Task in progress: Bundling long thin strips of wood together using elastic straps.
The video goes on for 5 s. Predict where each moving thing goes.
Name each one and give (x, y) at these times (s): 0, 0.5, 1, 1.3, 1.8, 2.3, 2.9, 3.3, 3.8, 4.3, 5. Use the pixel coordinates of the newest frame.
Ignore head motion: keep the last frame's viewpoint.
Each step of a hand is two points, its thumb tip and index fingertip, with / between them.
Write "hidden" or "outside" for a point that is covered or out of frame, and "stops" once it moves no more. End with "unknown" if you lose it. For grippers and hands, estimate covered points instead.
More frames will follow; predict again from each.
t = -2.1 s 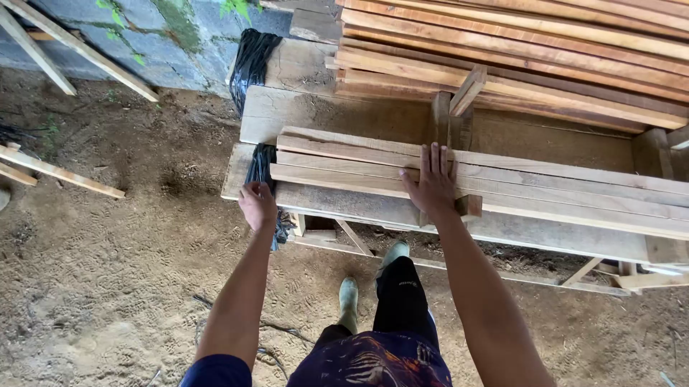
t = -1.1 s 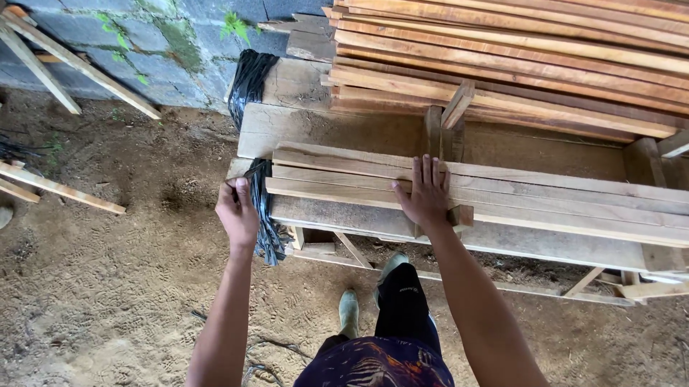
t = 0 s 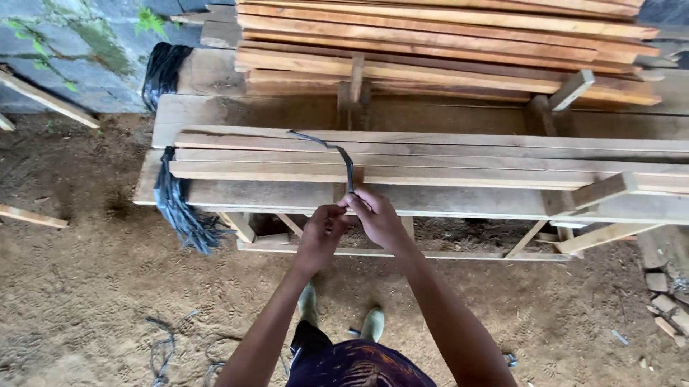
black tying strap: (349, 177) (408, 216) (433, 185) (413, 157) (422, 150) (442, 136) (422, 119) (412, 132) (403, 137) (402, 132) (396, 188)
left hand: (347, 219)/(343, 213) (409, 219)/(409, 219) (403, 170)/(405, 179) (353, 139)/(353, 144) (363, 138)/(360, 139) (423, 137)/(420, 140) (408, 164)/(407, 162) (405, 207)/(408, 204) (404, 198)/(398, 197) (400, 188)/(396, 194) (398, 197)/(404, 192)
right hand: (346, 200)/(344, 209) (444, 237)/(438, 241) (475, 205)/(463, 208) (489, 175)/(482, 172) (519, 165)/(519, 165) (443, 138)/(438, 112) (428, 123)/(425, 121) (412, 133)/(411, 137) (402, 137)/(405, 143) (397, 138)/(397, 138) (389, 131)/(386, 128)

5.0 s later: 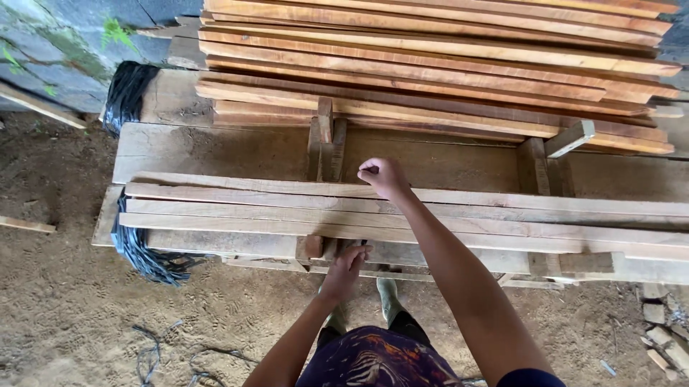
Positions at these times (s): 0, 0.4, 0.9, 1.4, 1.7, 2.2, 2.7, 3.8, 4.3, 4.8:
black tying strap: (364, 243) (351, 242) (346, 237) (363, 194) (364, 195) (361, 187) (368, 194) (364, 195) stops
left hand: (364, 255)/(371, 249) (343, 251)/(362, 243) (344, 259)/(353, 248) (360, 188)/(370, 174) (368, 178)/(367, 178) (360, 181)/(357, 188) (373, 163)/(373, 165) (370, 164)/(365, 164) stops
right hand: (361, 177)/(360, 171) (347, 198)/(347, 190) (350, 196)/(345, 190) (369, 167)/(368, 178) (372, 173)/(366, 168) (367, 142)/(362, 141) (377, 162)/(374, 166) (375, 155)/(369, 161) (373, 151)/(368, 152) (360, 135)/(362, 137)

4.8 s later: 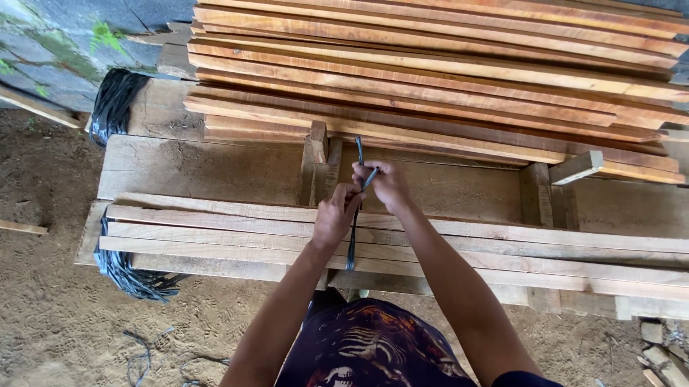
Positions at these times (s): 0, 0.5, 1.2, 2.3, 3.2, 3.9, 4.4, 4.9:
left hand: (363, 195)/(356, 193) (367, 196)/(366, 191) (369, 208)/(377, 192) (355, 204)/(366, 218) (369, 199)/(369, 198) (362, 193)/(365, 199) (348, 208)/(336, 214) (335, 200)/(332, 204)
right hand: (353, 167)/(356, 168) (366, 202)/(367, 195) (381, 189)/(378, 194) (376, 208)/(368, 202) (378, 184)/(378, 190) (367, 197)/(368, 194) (368, 193)/(376, 203) (366, 209)/(363, 202)

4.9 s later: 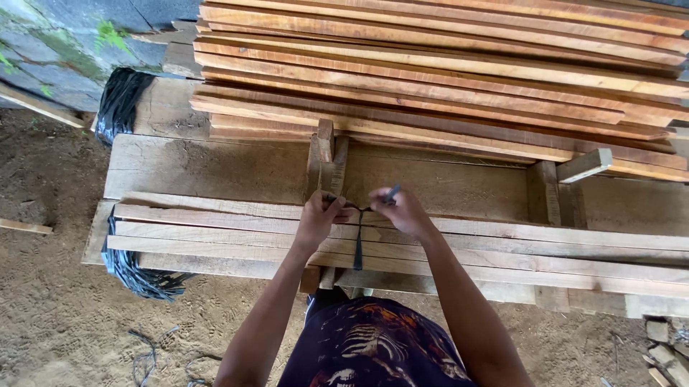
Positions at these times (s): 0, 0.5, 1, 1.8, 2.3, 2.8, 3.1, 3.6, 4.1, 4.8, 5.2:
left hand: (343, 197)/(339, 201) (334, 207)/(327, 209) (347, 209)/(341, 207) (349, 201)/(344, 202) (338, 196)/(336, 198) (358, 208)/(361, 206) (360, 210)/(361, 207) (354, 205)/(357, 199) (345, 181)/(355, 198) (351, 204)/(347, 224) (351, 207)/(344, 229)
right hand: (373, 206)/(371, 199) (354, 201)/(356, 194) (359, 213)/(361, 203) (378, 191)/(401, 215) (378, 208)/(382, 209) (395, 161)/(377, 162) (357, 200)/(354, 201) (351, 203)/(353, 196) (373, 167)/(373, 174) (357, 162)/(358, 173) (352, 170)/(357, 181)

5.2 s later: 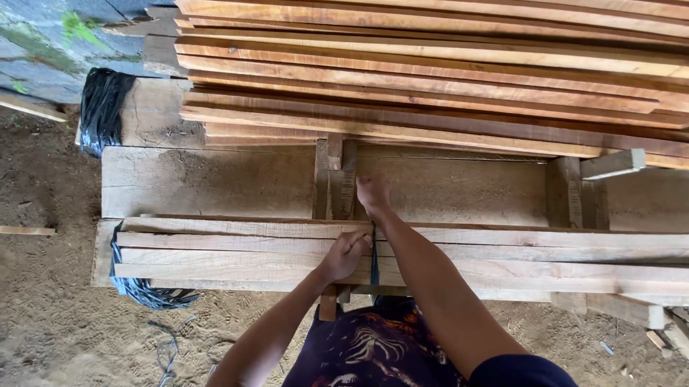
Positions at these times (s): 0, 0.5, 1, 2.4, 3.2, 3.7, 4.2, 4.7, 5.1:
black tying strap: (375, 252) (372, 244) (366, 247) (373, 260) (369, 254) (364, 259) (367, 263) (372, 268) (367, 260)
left hand: (367, 232)/(361, 256) (357, 246)/(359, 246) (348, 215)/(356, 239) (362, 255)/(364, 246) (359, 233)/(366, 251) (359, 240)/(369, 257) (359, 238)/(367, 251) (364, 248)/(375, 259) (359, 225)/(363, 240)
right hand: (360, 178)/(366, 191) (373, 169)/(375, 170) (379, 184)/(384, 194) (367, 185)/(375, 197) (357, 182)/(366, 195) (359, 191)/(359, 200) (364, 187)/(368, 207) (357, 191)/(361, 207) (361, 183)/(362, 194)

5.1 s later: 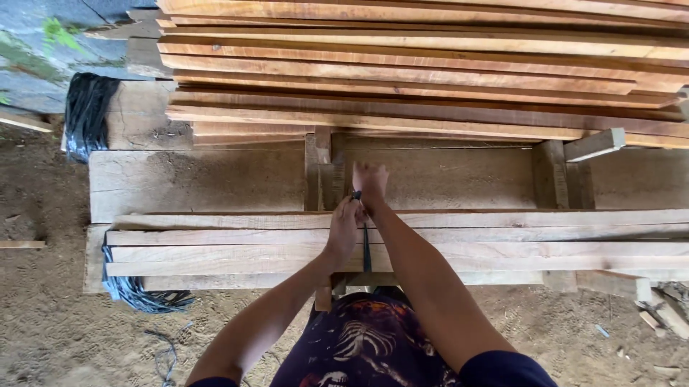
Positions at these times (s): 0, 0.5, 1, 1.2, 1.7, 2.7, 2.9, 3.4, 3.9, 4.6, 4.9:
left hand: (355, 199)/(361, 213) (366, 215)/(369, 234) (366, 221)/(375, 235) (363, 218)/(375, 229) (356, 182)/(364, 203) (365, 199)/(365, 212) (369, 197)/(368, 211) (381, 215)/(378, 202) (376, 217)/(366, 216) (370, 214)/(365, 218) (371, 215)/(368, 213)
right hand: (357, 165)/(359, 177) (357, 169)/(365, 182) (362, 177)/(366, 192) (366, 175)/(374, 184) (378, 220)/(381, 219) (371, 234)/(364, 213) (380, 236)/(374, 217) (392, 213)/(388, 202) (367, 185)/(360, 180) (376, 228)/(372, 213) (378, 226)/(371, 214)

